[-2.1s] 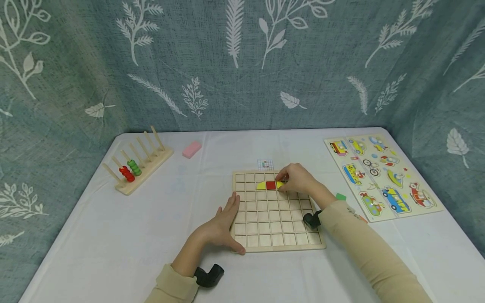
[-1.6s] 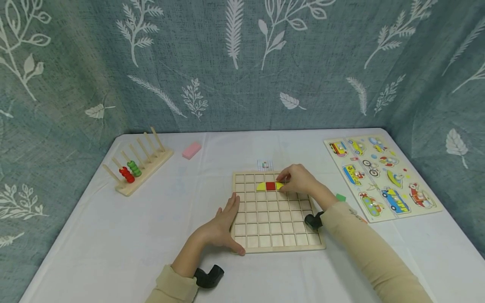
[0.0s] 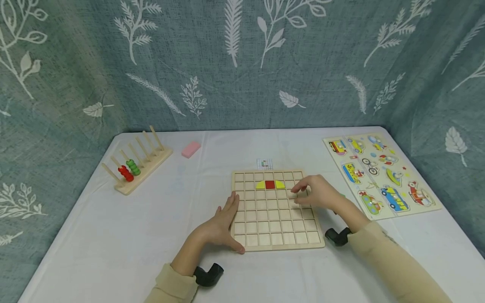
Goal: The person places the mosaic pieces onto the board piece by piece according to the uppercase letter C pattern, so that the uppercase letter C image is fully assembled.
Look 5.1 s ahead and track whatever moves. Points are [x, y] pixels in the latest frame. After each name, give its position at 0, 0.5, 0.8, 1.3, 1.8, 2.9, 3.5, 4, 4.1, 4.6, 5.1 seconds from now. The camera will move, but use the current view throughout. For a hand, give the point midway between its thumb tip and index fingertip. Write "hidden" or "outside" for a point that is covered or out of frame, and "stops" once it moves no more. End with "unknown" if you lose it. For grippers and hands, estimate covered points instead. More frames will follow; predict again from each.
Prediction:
right hand: [282, 196] [289, 198] [293, 199] [300, 198] [307, 198] [323, 197] [326, 195] stops

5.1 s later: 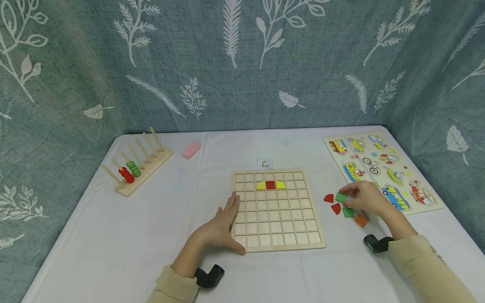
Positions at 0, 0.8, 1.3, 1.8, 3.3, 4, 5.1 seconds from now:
green square mosaic tile: [341, 198] [337, 195] [328, 194] [318, 193] [289, 191] [276, 191] [262, 195]
right hand: [328, 196] [324, 195] [316, 194] [307, 192] [277, 191] [266, 190] [253, 194]

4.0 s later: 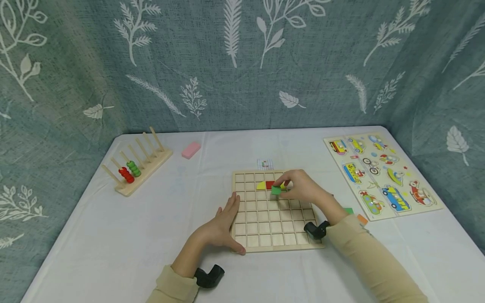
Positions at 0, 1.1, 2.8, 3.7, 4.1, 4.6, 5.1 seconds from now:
green square mosaic tile: [277, 191] [262, 195] stops
right hand: [266, 190] [253, 194] [253, 192] [269, 192] [280, 193] [291, 195] [301, 198]

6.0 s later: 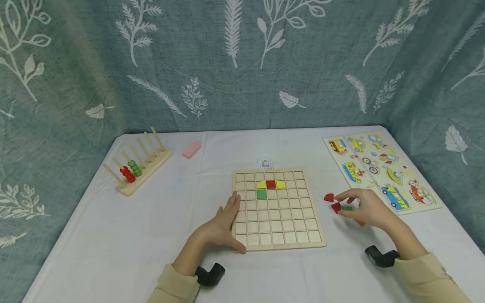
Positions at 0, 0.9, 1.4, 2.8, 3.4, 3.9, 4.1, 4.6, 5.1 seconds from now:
green square mosaic tile: [347, 209] [348, 211] [348, 211] [348, 211] [348, 212] [343, 208] [338, 206] [322, 205] [310, 204]
right hand: [323, 205] [328, 209] [329, 211] [334, 210] [334, 210] [331, 207] [326, 206] [311, 204] [300, 202]

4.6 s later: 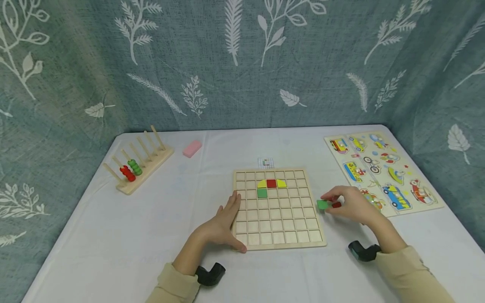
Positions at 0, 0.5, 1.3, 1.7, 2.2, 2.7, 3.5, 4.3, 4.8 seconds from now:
green square mosaic tile: [323, 205] [310, 203] [290, 199] [280, 197] [269, 199] [264, 203] stops
right hand: [312, 203] [301, 202] [279, 198] [270, 196] [260, 198] [255, 202] [253, 203] [254, 202] [256, 199]

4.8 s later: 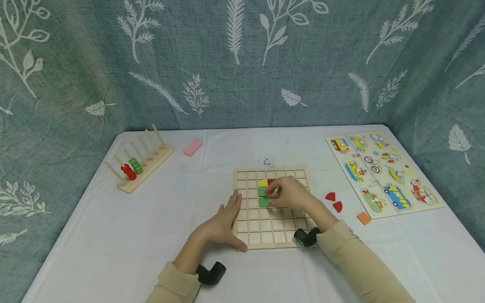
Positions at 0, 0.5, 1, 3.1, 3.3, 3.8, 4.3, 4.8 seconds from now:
right hand: [257, 198] [265, 196] [276, 193] [318, 199] [318, 200] [322, 206] stops

